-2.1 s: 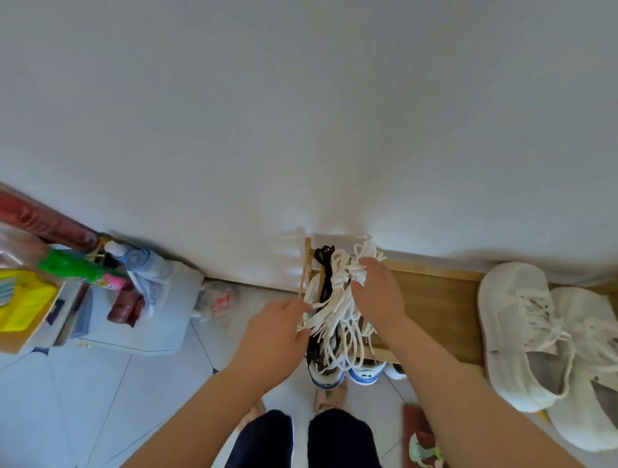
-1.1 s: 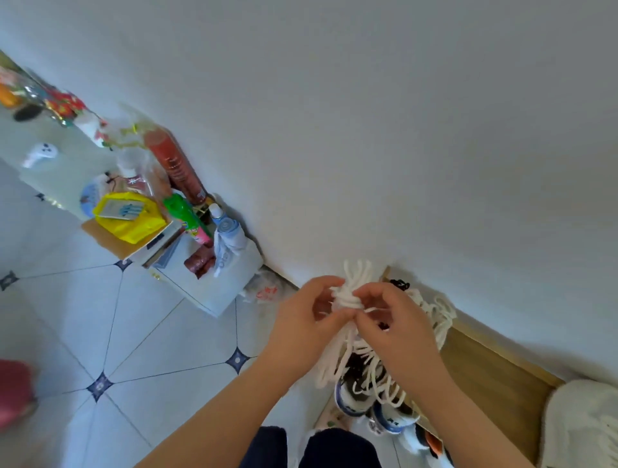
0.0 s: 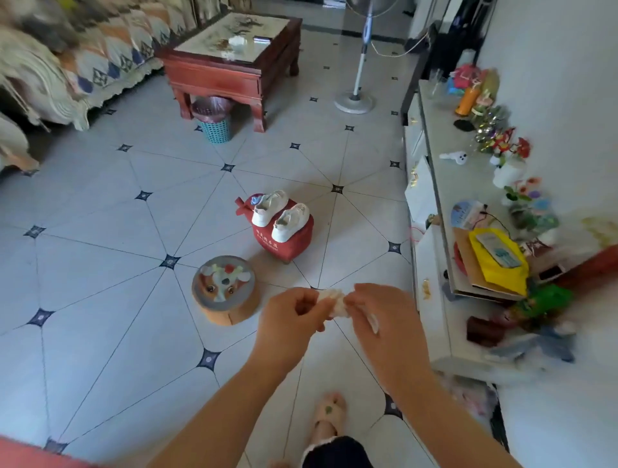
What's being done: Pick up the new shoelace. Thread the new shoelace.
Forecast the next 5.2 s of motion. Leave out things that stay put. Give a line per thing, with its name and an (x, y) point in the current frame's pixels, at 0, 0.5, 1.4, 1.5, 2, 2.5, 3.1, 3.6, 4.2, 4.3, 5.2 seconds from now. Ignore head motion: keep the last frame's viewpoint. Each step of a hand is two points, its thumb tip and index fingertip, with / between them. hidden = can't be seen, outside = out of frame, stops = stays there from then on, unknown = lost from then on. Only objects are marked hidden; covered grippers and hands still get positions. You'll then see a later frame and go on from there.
white shoelace: (335, 303) (302, 199) (254, 147) (244, 142) (236, 127) (264, 100) (275, 74) (292, 79) (294, 147) (295, 160) (276, 176)
left hand: (334, 293)/(330, 305) (298, 194)/(295, 209) (240, 152)/(243, 158) (232, 145)/(234, 152) (224, 128)/(226, 136) (241, 96)/(242, 100) (273, 69)/(275, 69) (293, 76)/(292, 77) (289, 142)/(286, 146) (290, 155)/(287, 160) (281, 178)/(281, 177)
right hand: (348, 304)/(342, 302) (307, 211)/(309, 205) (263, 152)/(264, 152) (252, 151)/(256, 149) (247, 136)/(248, 133) (276, 118)/(278, 116) (302, 111)/(303, 110) (291, 93)/(295, 89) (303, 151)/(300, 153) (304, 162)/(301, 166) (285, 169)/(281, 168)

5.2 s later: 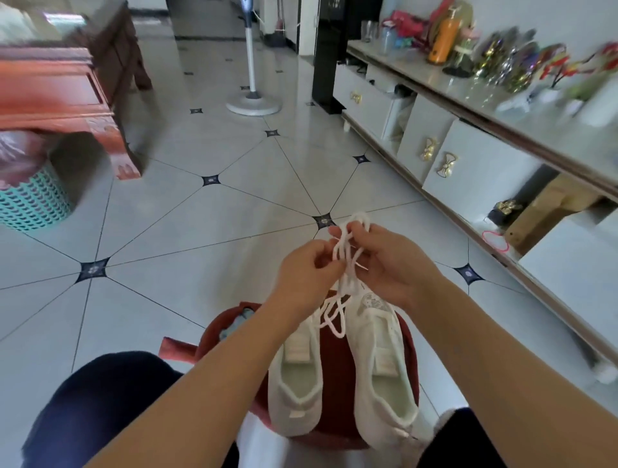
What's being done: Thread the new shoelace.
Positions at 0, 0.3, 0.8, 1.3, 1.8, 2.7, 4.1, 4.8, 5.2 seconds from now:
white shoelace: (343, 265) (351, 269) (400, 268) (371, 307) (362, 324) (378, 293) (376, 297) (375, 298) (379, 268)
white shoelace: hidden hidden (290, 277) (292, 273) (296, 256) (298, 315) (257, 318) (254, 352) (269, 362)
left hand: (344, 259)/(347, 256) (311, 255)/(323, 255) (246, 201)/(259, 210) (245, 221)/(255, 226) (266, 224)/(274, 226) (283, 282)/(283, 287) (217, 291)/(224, 303) (250, 309)/(256, 307) (349, 273)/(354, 259)
right hand: (349, 225)/(334, 228) (366, 239)/(357, 244) (437, 214)/(424, 214) (384, 300)/(384, 294) (326, 277)/(329, 286) (392, 252)/(391, 255) (365, 280)/(363, 279) (364, 277)/(361, 279) (376, 255)/(367, 262)

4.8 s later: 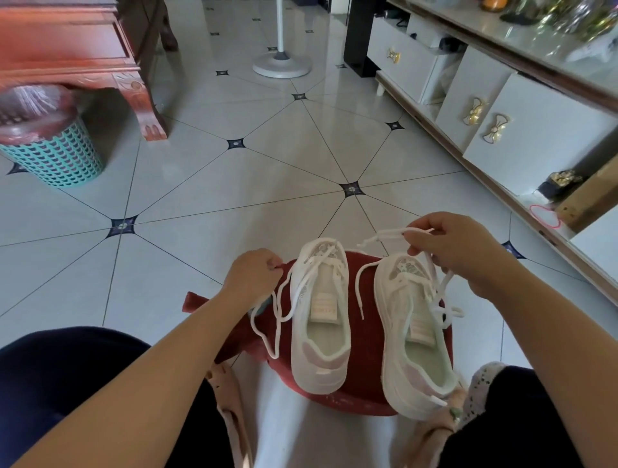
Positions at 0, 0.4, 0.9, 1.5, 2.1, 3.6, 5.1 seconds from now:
white shoelace: (415, 256) (425, 219) (504, 175) (468, 162) (424, 283) (428, 267) (414, 267)
white shoelace: (278, 304) (290, 294) stops
left hand: (274, 264)/(280, 263) (387, 226)/(392, 211) (390, 235)/(381, 193) (405, 75)/(417, 82) (377, 258)/(376, 224) (395, 264)/(416, 263) (418, 286)/(434, 280)
right hand: (403, 232)/(400, 233) (423, 203)/(413, 208) (527, 139)/(514, 139) (482, 195)/(471, 200) (454, 284)/(453, 271) (459, 272)/(447, 274) (443, 288)/(433, 288)

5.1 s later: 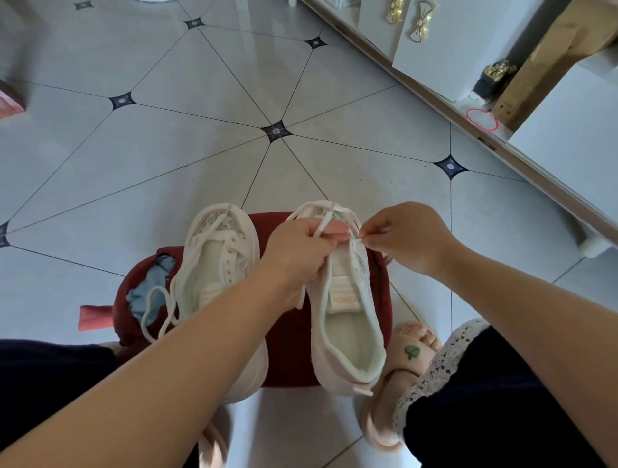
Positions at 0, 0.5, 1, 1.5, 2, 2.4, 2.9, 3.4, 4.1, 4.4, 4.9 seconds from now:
white shoelace: (330, 217) (331, 221) (333, 224) (334, 225) (335, 226) (343, 229) (338, 224) (340, 231) (322, 217) (318, 218) (307, 237)
left hand: (334, 242)/(351, 230) (348, 236)/(349, 219) (336, 238)/(351, 233) (340, 235)/(344, 217) (333, 233)/(329, 248) (332, 233)/(334, 248) (328, 234)/(332, 240) (316, 223)/(320, 220) (308, 221)/(303, 241) (312, 218)/(318, 240) (292, 220)/(290, 225)
right hand: (367, 236)/(356, 238) (361, 242)/(356, 238) (367, 225)/(348, 228) (350, 239)/(352, 239) (352, 246)/(351, 238) (354, 236)/(350, 228) (329, 251)/(333, 229) (336, 254)/(344, 231) (347, 243)/(357, 255) (333, 244)/(338, 237) (352, 240)/(359, 244)

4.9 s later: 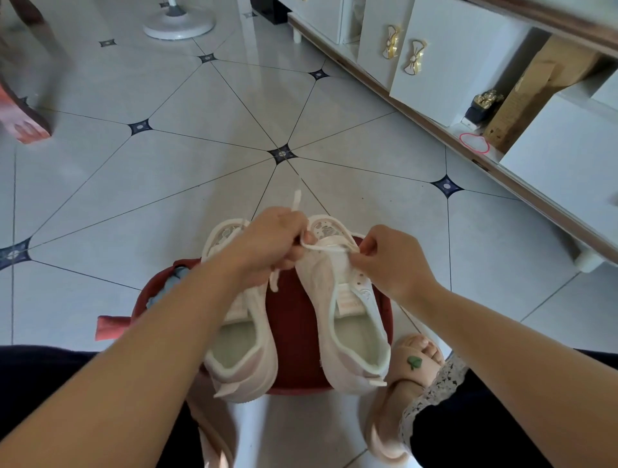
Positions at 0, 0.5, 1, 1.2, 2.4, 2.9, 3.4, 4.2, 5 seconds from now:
white shoelace: (314, 246) (324, 231) (338, 242) (332, 240) (288, 235) (353, 238) (309, 274) (331, 195) (311, 289)
white sneaker: (345, 305) (341, 305) (342, 302) (338, 305) (345, 294) (346, 297) (346, 296) (337, 294) (339, 299)
left hand: (301, 231)/(299, 235) (326, 230)/(310, 233) (343, 249)/(327, 254) (333, 246)/(321, 257) (261, 237)/(241, 237) (375, 250)/(348, 253) (333, 253)/(321, 251) (285, 188)/(290, 200) (296, 231)/(304, 233)
right hand: (354, 251)/(361, 254) (346, 242)/(352, 251) (355, 238)/(367, 223) (344, 240)/(344, 230) (366, 254)/(374, 256) (360, 255)/(369, 256) (353, 254)/(366, 257) (317, 178)/(305, 157) (313, 251)/(328, 239)

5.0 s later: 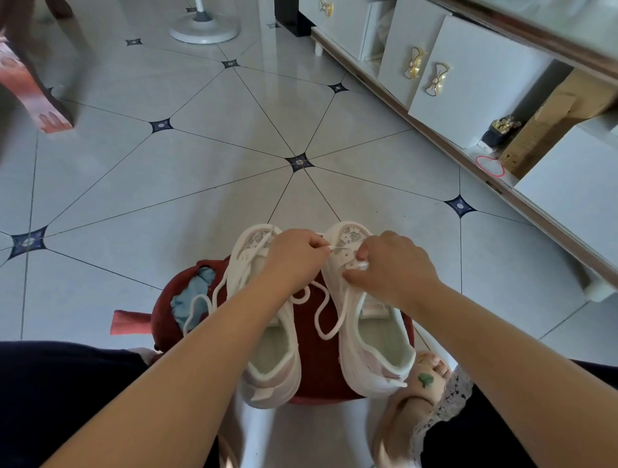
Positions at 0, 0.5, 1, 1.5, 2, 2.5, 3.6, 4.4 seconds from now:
white shoelace: (338, 299) (341, 302) (341, 302) (342, 295) (344, 296) (342, 296) (340, 294) (370, 245)
left hand: (328, 241)/(333, 244) (321, 249)/(332, 255) (319, 255)/(320, 267) (337, 248)/(335, 260) (335, 249)/(342, 258) (339, 249)/(342, 260) (349, 253)/(355, 244) (343, 254)/(355, 246)
right hand: (344, 262)/(357, 251) (354, 272)/(346, 256) (355, 276)/(347, 255) (355, 266)/(344, 263) (357, 250)/(352, 256) (349, 255)/(346, 255) (367, 254)/(363, 257) (413, 225)/(408, 225)

